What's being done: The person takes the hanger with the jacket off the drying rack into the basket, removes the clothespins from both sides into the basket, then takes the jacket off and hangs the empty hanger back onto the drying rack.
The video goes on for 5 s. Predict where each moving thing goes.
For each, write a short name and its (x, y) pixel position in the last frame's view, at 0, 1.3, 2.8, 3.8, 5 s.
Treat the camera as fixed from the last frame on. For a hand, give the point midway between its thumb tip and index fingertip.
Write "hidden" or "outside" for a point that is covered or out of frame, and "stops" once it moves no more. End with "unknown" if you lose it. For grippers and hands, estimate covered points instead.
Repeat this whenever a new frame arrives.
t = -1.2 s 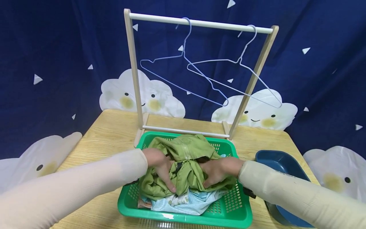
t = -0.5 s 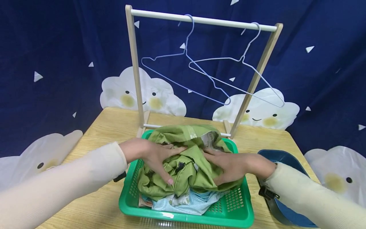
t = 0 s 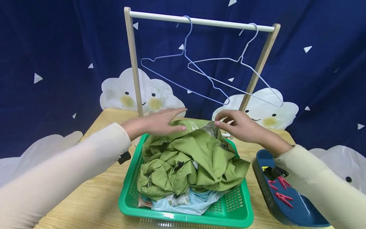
olive green jacket: (190, 159) (187, 169) stops
left hand: (189, 119) (185, 173) (188, 178) stops
right hand: (215, 123) (198, 172) unknown

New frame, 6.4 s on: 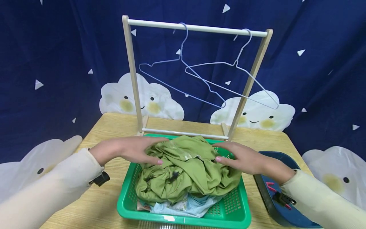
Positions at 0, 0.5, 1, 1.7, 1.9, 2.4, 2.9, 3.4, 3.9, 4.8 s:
olive green jacket: (187, 169) (187, 169) (187, 169) (187, 169) (187, 169) (187, 163) (187, 159) (186, 153) (186, 148) (187, 142)
green plastic laundry basket: (184, 181) (184, 181) (184, 181) (185, 182) (185, 181) (185, 174) (184, 170) (184, 164) (185, 158) (185, 151)
left hand: (167, 150) (151, 142) (140, 150) (142, 154) (143, 154) (144, 148) (145, 144) (146, 138) (147, 134) (148, 129)
right hand: (215, 151) (232, 150) (238, 157) (240, 161) (240, 161) (237, 155) (236, 152) (235, 147) (233, 143) (232, 137)

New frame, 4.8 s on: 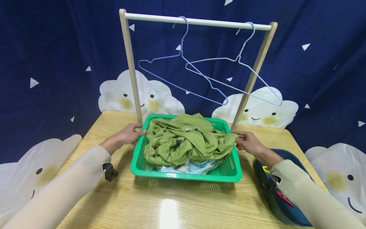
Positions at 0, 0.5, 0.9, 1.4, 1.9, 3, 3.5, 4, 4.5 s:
left hand: (148, 128) (149, 125) (149, 125) (149, 124) (148, 124) (143, 123) (143, 122) (149, 128) (159, 139)
right hand: (234, 135) (233, 133) (233, 132) (233, 132) (233, 133) (242, 133) (245, 138) (251, 145) (266, 148)

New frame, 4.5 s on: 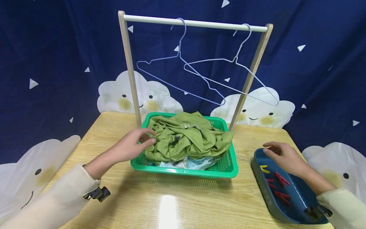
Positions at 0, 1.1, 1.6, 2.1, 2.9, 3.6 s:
dark blue plastic tub: (288, 186) (288, 186) (283, 185) (279, 183) (269, 183) (268, 184)
left hand: (158, 138) (154, 144) stops
right hand: (263, 147) (298, 158) unknown

